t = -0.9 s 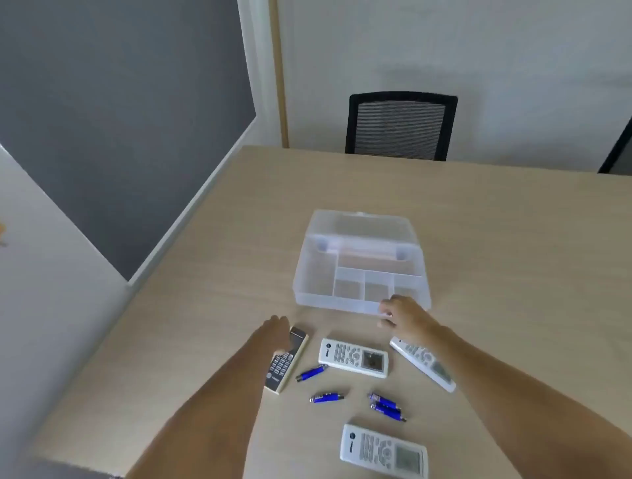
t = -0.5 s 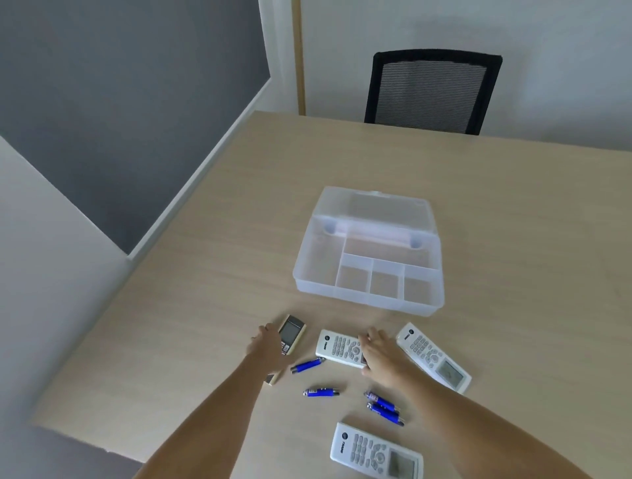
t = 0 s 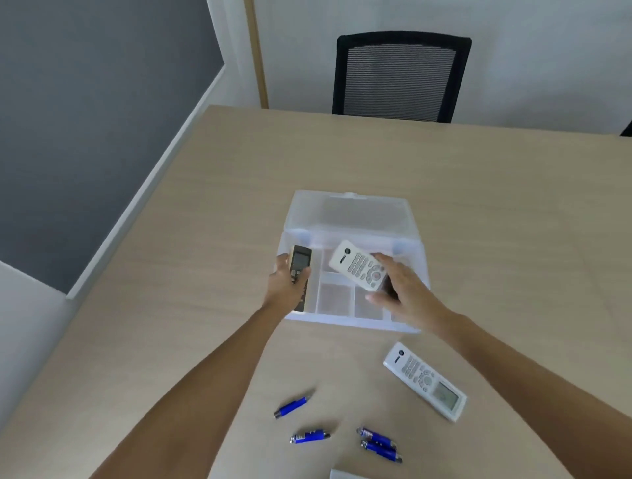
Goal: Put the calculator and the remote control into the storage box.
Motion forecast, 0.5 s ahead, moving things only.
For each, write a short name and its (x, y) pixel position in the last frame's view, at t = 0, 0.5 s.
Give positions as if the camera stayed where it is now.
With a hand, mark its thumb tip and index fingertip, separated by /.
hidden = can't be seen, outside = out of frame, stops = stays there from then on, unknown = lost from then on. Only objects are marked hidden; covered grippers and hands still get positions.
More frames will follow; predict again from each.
dark-faced calculator: (298, 278) (308, 286)
left hand: (305, 268)/(288, 257) (302, 278)/(296, 283)
right hand: (369, 293)/(371, 258) (355, 267)/(350, 260)

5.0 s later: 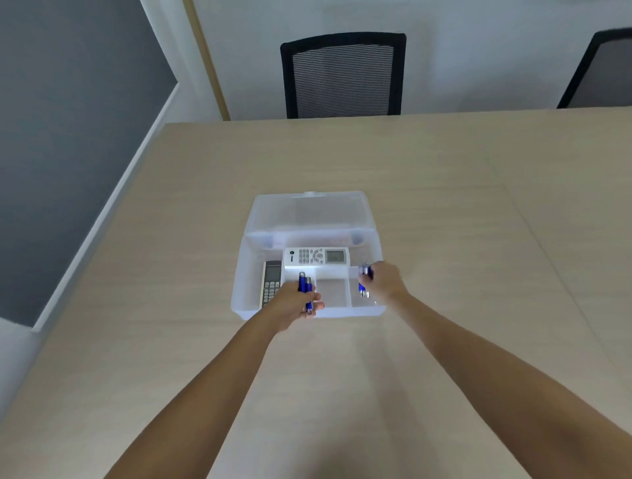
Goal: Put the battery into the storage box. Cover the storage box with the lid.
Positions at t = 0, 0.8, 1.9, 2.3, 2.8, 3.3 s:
pair of blue batteries: (306, 290) (360, 280) (360, 298) (360, 298) hidden hidden
pair of blue batteries: (365, 281) hidden (372, 297) (372, 297) hidden hidden
translucent storage box lid: (310, 211) (310, 211) (309, 212) (310, 261) (310, 267) (311, 267)
left hand: (314, 294)/(317, 291) (365, 295)/(363, 288) (222, 268)/(242, 277) (250, 282)/(236, 280) (273, 306)/(243, 289) (273, 308)/(239, 288)
right hand: (364, 274)/(373, 283) (377, 215)/(391, 214) (410, 178)/(378, 199) (370, 282)/(378, 273) (352, 312)/(374, 279) (352, 311)/(376, 279)

